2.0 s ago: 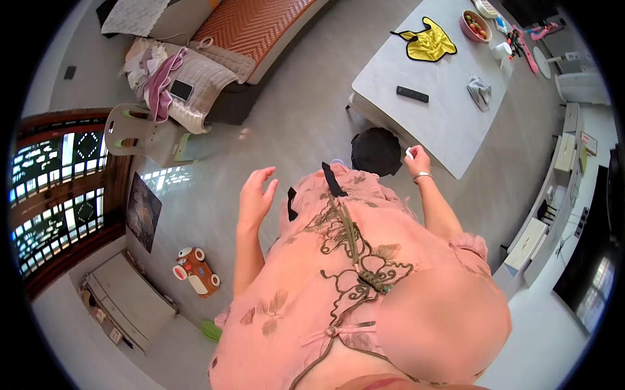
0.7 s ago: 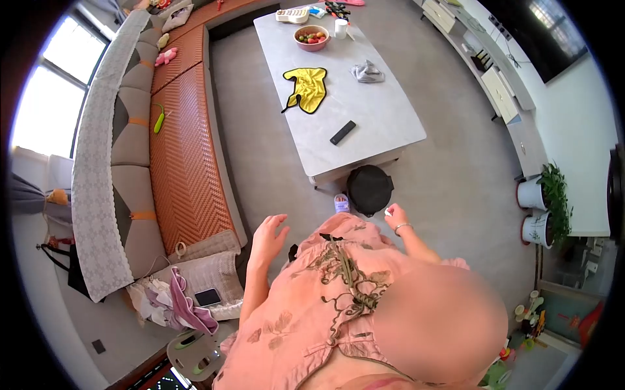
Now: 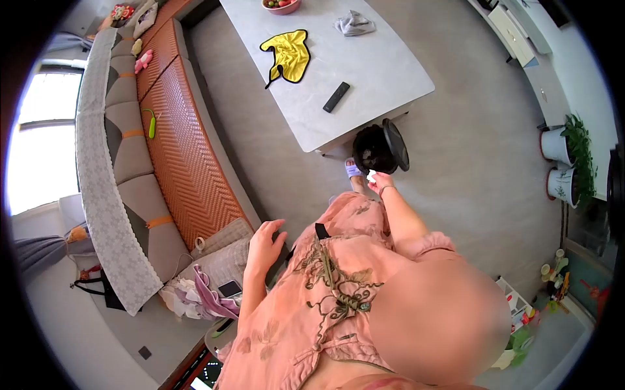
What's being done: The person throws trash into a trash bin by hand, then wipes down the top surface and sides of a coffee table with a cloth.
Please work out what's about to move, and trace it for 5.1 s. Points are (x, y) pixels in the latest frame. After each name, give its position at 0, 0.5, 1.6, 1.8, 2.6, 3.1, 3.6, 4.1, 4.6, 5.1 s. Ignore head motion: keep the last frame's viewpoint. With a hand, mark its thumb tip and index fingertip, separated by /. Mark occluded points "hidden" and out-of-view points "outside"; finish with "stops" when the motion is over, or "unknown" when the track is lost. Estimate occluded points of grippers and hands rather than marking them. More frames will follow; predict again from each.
crumpled white tissue: (371, 176) (373, 162) hidden hidden hidden hidden hidden hidden hidden hidden
left hand: (284, 232)/(282, 220) (295, 231)/(293, 220) (266, 242)/(262, 229) (251, 241)/(246, 230) (207, 181)/(204, 175) (190, 170)/(192, 170) (203, 152)/(205, 156) (193, 125)/(195, 127) (186, 73)/(186, 78) (194, 61)/(201, 56)
right hand: (370, 171)/(370, 168) (379, 159)/(378, 159) (357, 180)/(359, 178) (346, 177)/(348, 177) (291, 120)/(293, 120) (276, 112)/(280, 112) (226, 110)/(231, 106) (245, 89)/(253, 88) (235, 74)/(240, 76) (215, 76)/(222, 71)

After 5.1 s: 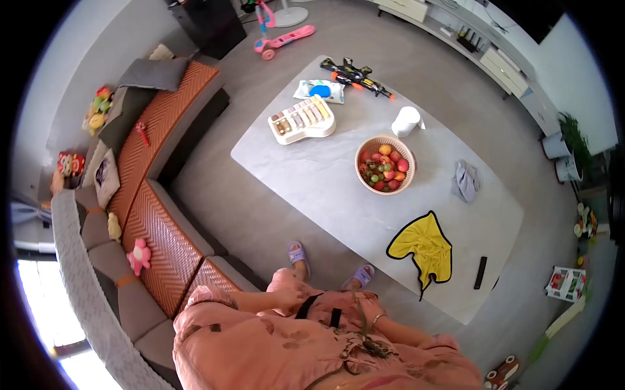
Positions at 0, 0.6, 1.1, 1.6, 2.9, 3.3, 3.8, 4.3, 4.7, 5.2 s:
yellow cloth with black trim: (425, 248) (425, 248) (425, 248) (425, 248) (355, 220) (335, 192) (339, 193) (338, 194) (338, 192) (366, 222)
pink basket of fruit: (385, 165) (385, 165) (385, 165) (385, 165) (385, 165) (385, 165) (387, 169) (447, 234) (451, 241) (451, 241)
left hand: (299, 308)/(304, 296) (276, 281)/(288, 275) (280, 299)/(288, 295) (328, 287)/(336, 282) (348, 226)/(356, 210) (331, 187)/(333, 171) (333, 186)/(334, 169) (333, 187)/(334, 170) (333, 188)/(334, 170) (358, 231)/(367, 214)
right hand: (353, 318)/(352, 303) (343, 317)/(347, 304) (328, 316)/(333, 307) (377, 295)/(387, 286) (353, 231)/(361, 217) (340, 198)/(347, 190) (396, 188)/(390, 187) (442, 247)/(435, 243) (365, 222)/(365, 214) (373, 235)/(382, 226)

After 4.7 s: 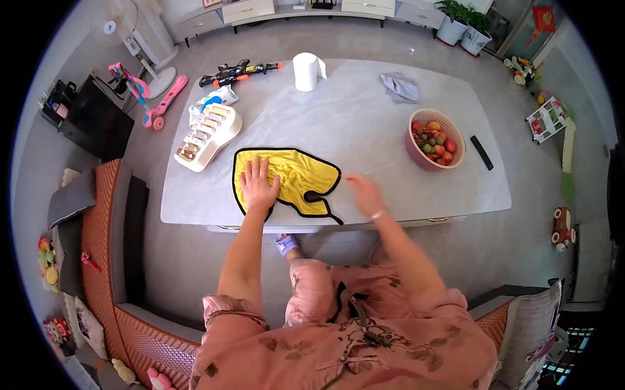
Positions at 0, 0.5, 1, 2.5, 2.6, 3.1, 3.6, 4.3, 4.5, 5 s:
yellow cloth with black trim: (287, 179) (338, 186) (345, 123) (361, 197) (340, 193) (235, 202) (219, 198) stops
white toy xylophone: (208, 136) (208, 136) (208, 136) (208, 136) (208, 136) (208, 136) (208, 136) (279, 127) (312, 124) (326, 126)
left hand: (278, 176)/(265, 158) (336, 199)/(332, 174) (343, 129)/(339, 111) (366, 209)/(362, 188) (340, 202)/(333, 182) (222, 199)/(212, 184) (187, 171)/(181, 170) (252, 126)/(242, 125) (290, 121)/(263, 123) (288, 139)/(279, 134)
right hand: (336, 181)/(329, 173) (355, 193)/(357, 176) (356, 127)/(357, 112) (379, 206)/(382, 188) (359, 203)/(364, 184) (243, 212)/(242, 189) (230, 207)/(224, 187) (234, 207)/(232, 191) (229, 207)/(223, 189) (228, 206)/(223, 189)

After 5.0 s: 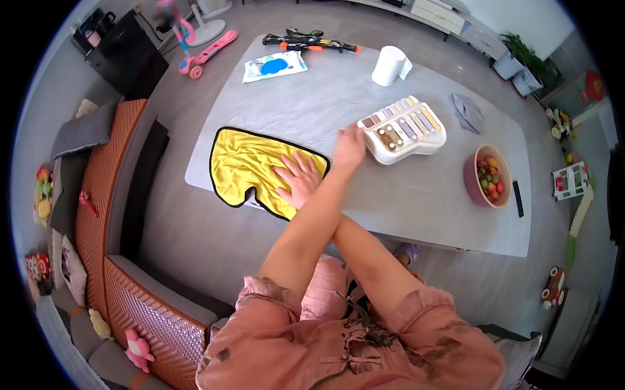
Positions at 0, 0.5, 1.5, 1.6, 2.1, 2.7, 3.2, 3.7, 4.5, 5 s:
yellow cloth with black trim: (262, 171) (263, 169) (268, 172) (268, 172) (268, 172) (268, 172) (268, 172) (267, 169) (311, 122) (250, 170)
small round green-brown fruit: hidden hidden (440, 325) (447, 316) (473, 272) (492, 228) stops
left hand: (362, 130)/(351, 121) (341, 138)/(338, 131) (449, 338)/(459, 326) (449, 344)/(460, 332) (403, 322)/(405, 313) (349, 317)/(347, 309) (290, 333)/(286, 326) (237, 273)/(235, 264) (303, 105)/(304, 87) (229, 172)/(227, 149)
right hand: (279, 186)/(277, 165) (286, 178)/(286, 161) (453, 324)/(451, 320) (454, 328)/(453, 324) (491, 264)/(494, 257) (491, 229)/(494, 220) (464, 233)/(476, 220) (294, 230)/(296, 212) (301, 124)/(312, 102) (241, 183)/(246, 159)

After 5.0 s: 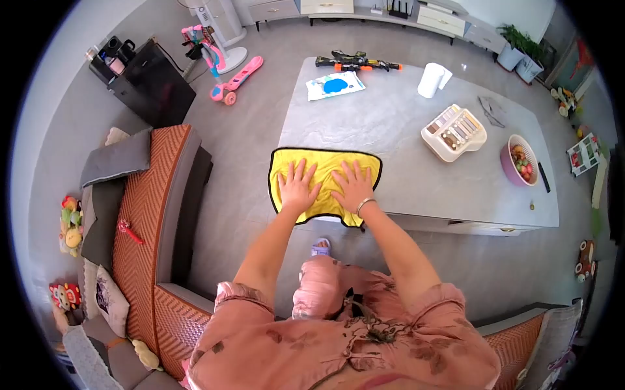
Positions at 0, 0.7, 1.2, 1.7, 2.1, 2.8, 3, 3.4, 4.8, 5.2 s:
yellow cloth with black trim: (325, 182) (323, 131) (346, 128) (388, 184) (315, 182) (312, 177) (364, 183) (426, 198) (357, 184) (453, 202)
right hand: (333, 191)/(335, 169) (323, 124)/(324, 110) (361, 122)/(359, 108) (399, 191)/(400, 171) (317, 194)/(317, 173) (329, 188)/(325, 170) (387, 201)/(387, 180) (440, 216)/(445, 194) (383, 216)/(385, 191) (476, 226)/(484, 203)

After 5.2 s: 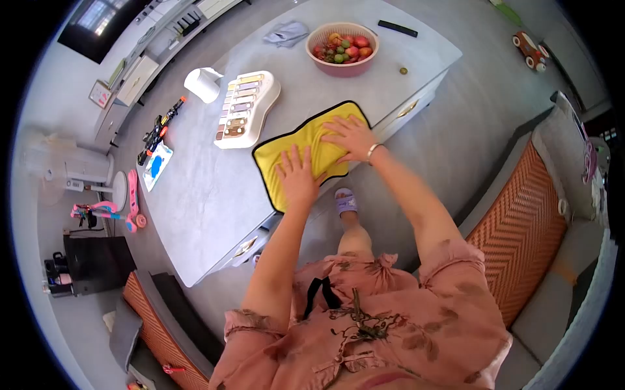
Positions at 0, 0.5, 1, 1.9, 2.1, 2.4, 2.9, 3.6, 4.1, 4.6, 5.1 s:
yellow cloth with black trim: (312, 153) (334, 130) (279, 179) (190, 263) (190, 263) (192, 263) (191, 262) (191, 262) (178, 241) (165, 220) (160, 213)
left hand: (324, 172)/(306, 144) (346, 139)/(334, 118) (290, 197)/(278, 175) (205, 278)/(179, 260) (205, 279)/(179, 261) unknown
right hand: (340, 161)/(322, 136) (362, 139)/(344, 111) (307, 187)/(284, 159) (213, 269)/(188, 255) (212, 270)/(188, 255) (209, 271)/(186, 257) (207, 274)/(187, 256) (203, 273)/(186, 255) (175, 243)/(165, 231) (164, 222)/(154, 211) (163, 218)/(153, 207)

